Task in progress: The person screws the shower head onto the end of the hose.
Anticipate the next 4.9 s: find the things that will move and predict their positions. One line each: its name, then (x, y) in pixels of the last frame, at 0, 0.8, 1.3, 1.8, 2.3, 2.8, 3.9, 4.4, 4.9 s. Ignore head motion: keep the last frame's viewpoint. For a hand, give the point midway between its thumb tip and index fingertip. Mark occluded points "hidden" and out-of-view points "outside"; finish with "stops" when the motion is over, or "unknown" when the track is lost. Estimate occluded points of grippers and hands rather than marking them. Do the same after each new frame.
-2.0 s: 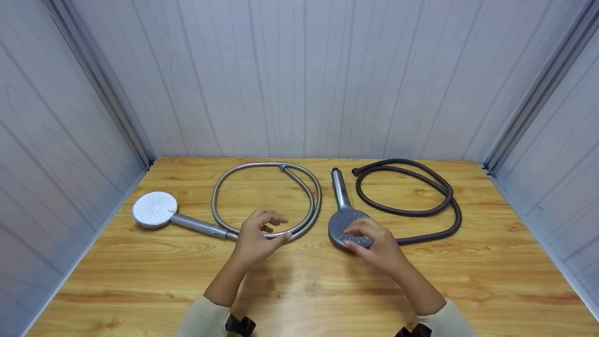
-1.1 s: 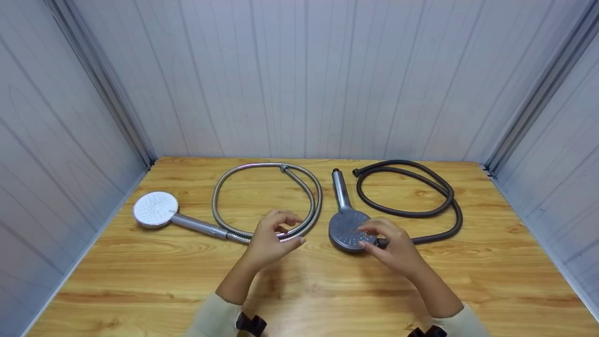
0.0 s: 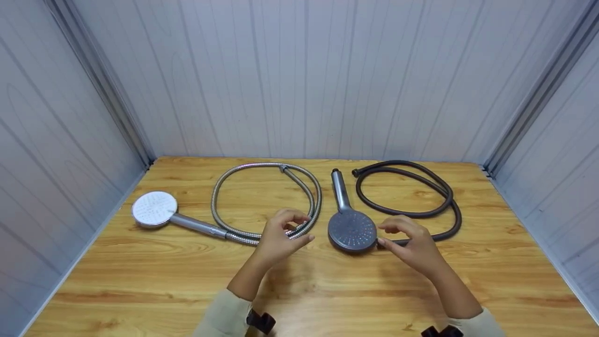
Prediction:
dark grey shower head: (347, 215) (347, 215) (347, 215) (347, 215) (347, 215) (348, 215) (348, 222) (345, 225) (344, 229)
left hand: (309, 227) (319, 221) (327, 220) (332, 217) (337, 216) (337, 219) (329, 227) (325, 228) (322, 230)
right hand: (376, 234) (387, 232) (394, 229) (395, 234) (395, 238) (397, 242) (402, 242) (397, 246) (394, 249)

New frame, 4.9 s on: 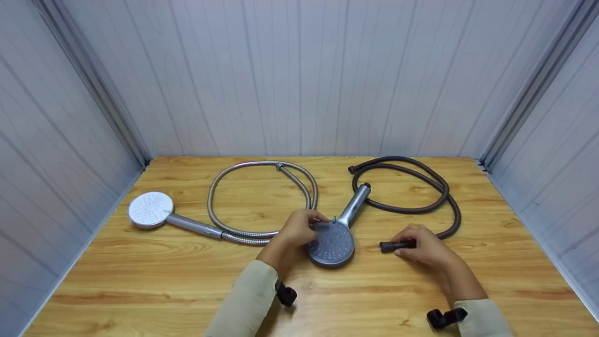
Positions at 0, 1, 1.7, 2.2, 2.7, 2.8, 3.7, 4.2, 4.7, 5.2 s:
dark grey shower head: (340, 227) (341, 228) (344, 228) (345, 230) (347, 229) (348, 229) (342, 233) (337, 233) (330, 237) (323, 238)
left hand: (318, 228) (321, 222) (342, 217) (354, 209) (361, 206) (361, 207) (362, 213) (360, 213) (355, 219) (351, 223)

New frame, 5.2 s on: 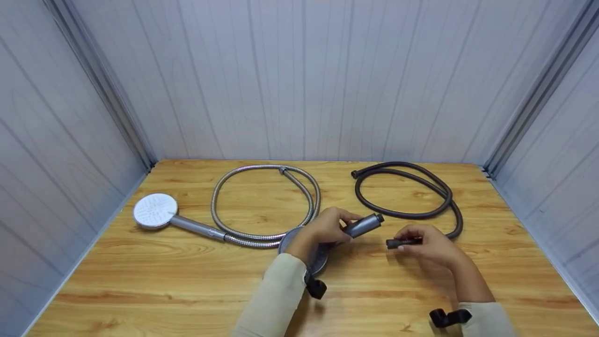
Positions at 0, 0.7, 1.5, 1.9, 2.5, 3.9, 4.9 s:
left hand: (353, 227) (354, 235) (350, 237) (350, 239) (353, 243) stops

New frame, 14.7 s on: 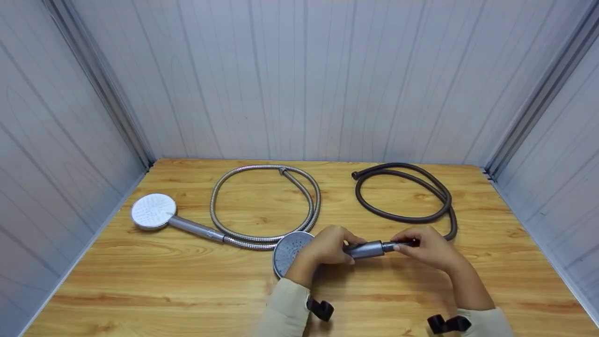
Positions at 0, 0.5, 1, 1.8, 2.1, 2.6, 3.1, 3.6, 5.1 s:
right hand: (388, 243) (389, 241) (389, 246) (388, 244) (389, 245) (389, 247) (388, 251) (391, 253) (407, 256)

